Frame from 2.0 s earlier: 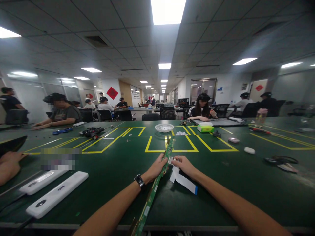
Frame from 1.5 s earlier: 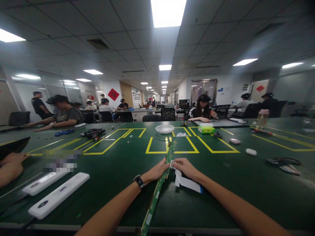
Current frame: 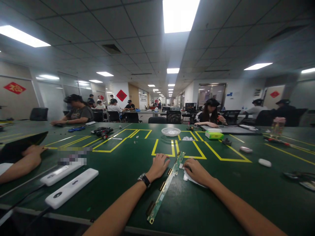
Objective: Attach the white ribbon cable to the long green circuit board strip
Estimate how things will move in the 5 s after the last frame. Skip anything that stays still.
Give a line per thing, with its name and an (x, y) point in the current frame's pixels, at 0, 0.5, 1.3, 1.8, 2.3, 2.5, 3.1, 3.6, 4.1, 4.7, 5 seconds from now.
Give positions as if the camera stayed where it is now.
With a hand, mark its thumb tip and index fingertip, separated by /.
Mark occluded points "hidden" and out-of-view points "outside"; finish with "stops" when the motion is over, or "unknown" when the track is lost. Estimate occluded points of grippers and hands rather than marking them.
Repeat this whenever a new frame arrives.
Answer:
long green circuit board strip: (169, 181) (171, 174) (168, 186) (167, 186) (166, 186) (168, 182) (165, 183) (163, 183) (162, 185) (161, 187) (161, 187)
white ribbon cable with blue end: (190, 178) (190, 175) (187, 182) (186, 183) (186, 182) (188, 178) (186, 181) (185, 180) (186, 181) (186, 187) (184, 191)
left hand: (170, 160)/(170, 159) (169, 160)/(170, 159) (169, 160)/(170, 159) (170, 162)/(170, 161) (170, 162)/(170, 160) (169, 162)/(170, 160) (170, 164)/(171, 162) (174, 169)/(174, 164) (174, 174)/(176, 162) (174, 160)/(175, 160) (175, 159)/(175, 160)
right hand: (186, 168)/(184, 168) (188, 166)/(186, 167) (183, 171)/(178, 172) (182, 173)/(177, 173) (182, 171)/(178, 172) (185, 168)/(180, 169) (184, 170)/(179, 170) (183, 170)/(180, 170) (183, 171)/(182, 169) (178, 169)/(180, 174) (177, 170)/(180, 176)

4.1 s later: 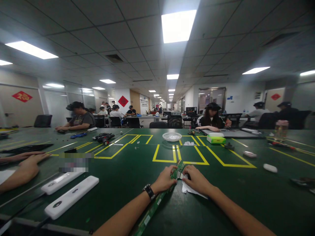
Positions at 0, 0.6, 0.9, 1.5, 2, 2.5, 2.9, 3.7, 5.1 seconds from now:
long green circuit board strip: (163, 193) (162, 196) (162, 196) (163, 194) (163, 194) (164, 195) (164, 196) (164, 196) (178, 186)
white ribbon cable with blue end: (188, 189) (188, 196) (186, 200) (186, 199) (187, 198) (187, 199) (191, 199) (192, 199) (197, 184)
left hand: (175, 181)/(177, 169) (175, 167)/(176, 167) (176, 166)/(176, 166) (176, 166)/(176, 167) (175, 166)/(176, 166) (176, 166)/(176, 165) (178, 168)/(179, 167) (179, 170)/(181, 171) (171, 166)/(172, 165)
right hand: (184, 178)/(184, 176) (180, 177)/(181, 181) (179, 177)/(182, 184) (179, 177)/(182, 184) (179, 176)/(182, 183) (179, 177)/(182, 184) (179, 177)/(182, 184) (180, 177)/(180, 183) (190, 172)/(191, 173)

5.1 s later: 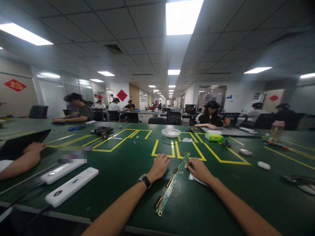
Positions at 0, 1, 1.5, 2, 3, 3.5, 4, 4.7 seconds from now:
long green circuit board strip: (175, 179) (173, 183) (172, 182) (173, 183) (171, 182) (172, 182) (171, 185) (167, 188)
white ribbon cable with blue end: (194, 178) (190, 179) (190, 179) (190, 179) (187, 179) (188, 179) (187, 180) (184, 185)
right hand: (188, 166)/(188, 168) (185, 168)/(184, 170) (186, 168)/(185, 169) (185, 168)/(183, 168) (183, 168)/(180, 167) (184, 168)/(180, 167) (184, 169)/(179, 168) (180, 173)/(175, 172)

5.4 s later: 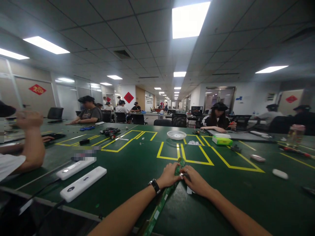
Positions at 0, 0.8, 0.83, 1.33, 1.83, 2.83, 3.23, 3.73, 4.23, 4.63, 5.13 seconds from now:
long green circuit board strip: (167, 192) (166, 188) (166, 189) (166, 190) (166, 189) (169, 193) (170, 191) (171, 190) (177, 185) (178, 188) (175, 189)
white ribbon cable with blue end: (190, 190) (191, 193) (191, 194) (191, 193) (190, 194) (196, 195) (197, 195) (197, 194) (199, 184) (197, 189) (194, 191)
left hand: (182, 178)/(180, 166) (178, 161)/(178, 161) (179, 161)/(178, 162) (180, 162)/(180, 163) (180, 163)/(180, 163) (183, 168)/(185, 164) (183, 168)/(185, 166) (183, 167)/(185, 168) (174, 162)/(175, 160) stops
right hand: (185, 177)/(180, 174) (183, 171)/(186, 178) (183, 171)/(186, 178) (183, 171)/(186, 179) (183, 172)/(185, 179) (183, 173)/(185, 179) (184, 172)/(185, 179) (184, 171)/(185, 179) (193, 170)/(195, 171) (191, 176)/(189, 176) (188, 178)/(186, 178)

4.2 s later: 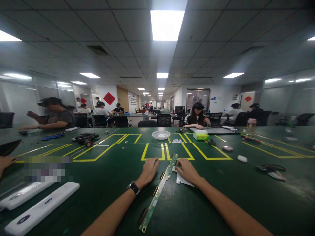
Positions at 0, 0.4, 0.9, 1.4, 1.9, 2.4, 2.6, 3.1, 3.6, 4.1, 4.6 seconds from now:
long green circuit board strip: (162, 184) (162, 187) (160, 189) (160, 188) (159, 188) (158, 187) (157, 192) (157, 190) (156, 190) (154, 191) (153, 189)
white ribbon cable with blue end: (182, 180) (180, 185) (178, 186) (178, 183) (178, 181) (177, 181) (176, 183) (177, 182) (176, 185) (175, 185) (176, 187)
left hand: (158, 162)/(159, 159) (157, 160)/(159, 159) (158, 162)/(159, 160) (158, 165)/(160, 161) (159, 166)/(161, 163) (162, 170)/(162, 165) (162, 170)/(162, 165) (159, 167)/(160, 163) (159, 167)/(161, 164) (163, 172)/(163, 164) (163, 165)/(165, 160)
right hand: (176, 167)/(178, 168) (174, 173)/(173, 174) (172, 175)/(170, 176) (173, 172)/(172, 174) (173, 170)/(173, 171) (172, 171)/(171, 172) (171, 172)/(170, 173) (171, 172)/(170, 172) (170, 174)/(169, 174) (169, 173)/(169, 171) (167, 169)/(168, 170)

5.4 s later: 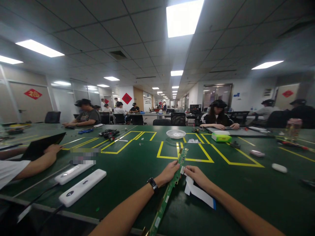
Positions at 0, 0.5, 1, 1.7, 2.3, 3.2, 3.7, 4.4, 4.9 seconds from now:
long green circuit board strip: (170, 187) (169, 186) (170, 186) (169, 191) (171, 190) (186, 173) (178, 172) (178, 167) (177, 167)
white ribbon cable with blue end: (195, 190) (194, 191) (195, 192) (196, 193) (196, 192) (204, 174) (194, 175) (192, 183) (194, 182)
left hand: (181, 164)/(183, 166) (179, 161)/(179, 167) (181, 163)/(181, 169) (181, 163)/(182, 168) (182, 164)/(183, 170) (173, 160)/(173, 157) (172, 160)/(174, 159) (173, 163)/(175, 162) (174, 164)/(176, 164)
right hand: (183, 169)/(185, 175) (183, 170)/(186, 176) (183, 170)/(187, 177) (183, 171)/(186, 177) (183, 171)/(186, 177) (204, 165)/(203, 167) (195, 170)/(194, 168) (189, 172)/(190, 168) (189, 174)/(190, 167)

